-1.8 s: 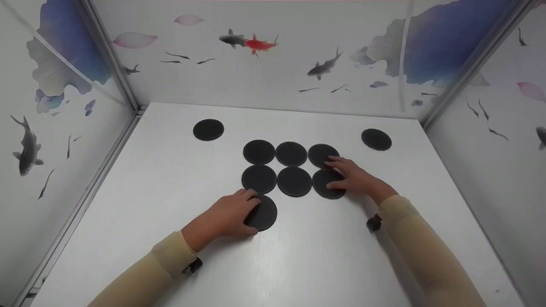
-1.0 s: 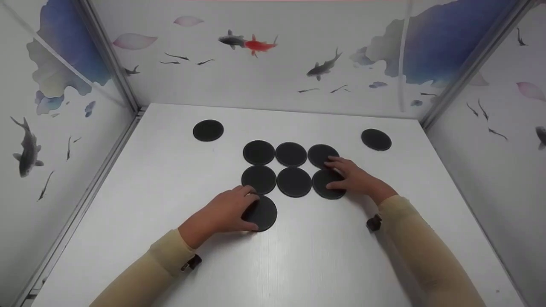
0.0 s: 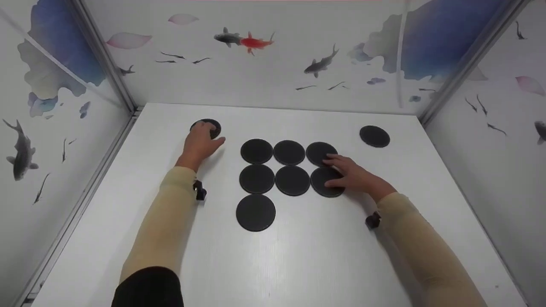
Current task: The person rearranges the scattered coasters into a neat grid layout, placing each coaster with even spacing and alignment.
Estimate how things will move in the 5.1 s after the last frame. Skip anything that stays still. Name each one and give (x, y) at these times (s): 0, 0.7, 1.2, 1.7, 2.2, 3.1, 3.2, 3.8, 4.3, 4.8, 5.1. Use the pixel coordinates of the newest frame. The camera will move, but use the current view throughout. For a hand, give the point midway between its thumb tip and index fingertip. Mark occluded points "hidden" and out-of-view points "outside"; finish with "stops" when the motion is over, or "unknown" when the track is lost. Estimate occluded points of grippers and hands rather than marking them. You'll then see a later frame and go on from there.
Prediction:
round black coaster: (206, 129) (207, 128) (207, 128) (207, 130) (214, 128) (245, 142) (250, 145) (269, 159) (279, 168) (287, 182) (291, 191)
left hand: (224, 135) (212, 132) (212, 134) (211, 137) (218, 135) (247, 146) (252, 148) (271, 161) (281, 169) (289, 182) (293, 190)

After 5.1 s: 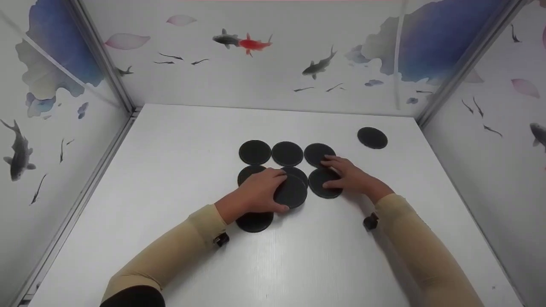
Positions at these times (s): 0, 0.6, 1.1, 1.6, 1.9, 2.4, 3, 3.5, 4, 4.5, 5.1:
round black coaster: (289, 192) (294, 207) (294, 214) stops
left hand: (291, 191) (295, 206) (296, 214) (297, 217) (297, 217) (297, 217) (298, 218) (281, 206) (263, 198) stops
right hand: (326, 175) (326, 175) (326, 175) (326, 175) (327, 175) (326, 175) (326, 175) (327, 175) (326, 175) (327, 175) (348, 149)

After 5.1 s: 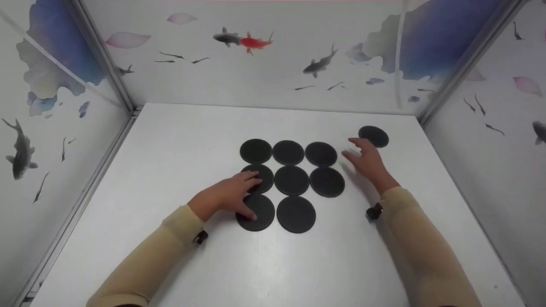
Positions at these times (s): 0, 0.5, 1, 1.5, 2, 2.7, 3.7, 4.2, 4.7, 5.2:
round black coaster: (374, 136) (372, 135) (371, 135) (372, 135) (372, 136) (371, 136) (361, 149) (354, 159) (344, 174) (339, 188)
right hand: (349, 147) (375, 138) (373, 137) (372, 136) (374, 138) (370, 138) (361, 151) (353, 161) (344, 176) (338, 191)

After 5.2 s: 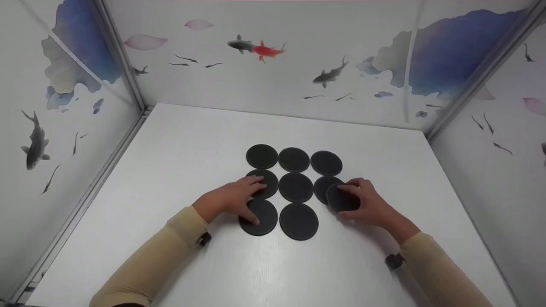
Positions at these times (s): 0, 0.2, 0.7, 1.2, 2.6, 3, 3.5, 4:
round black coaster: (343, 198) (341, 204) (338, 215) (338, 221) stops
right hand: (342, 201) (340, 207) (337, 218) (337, 224) stops

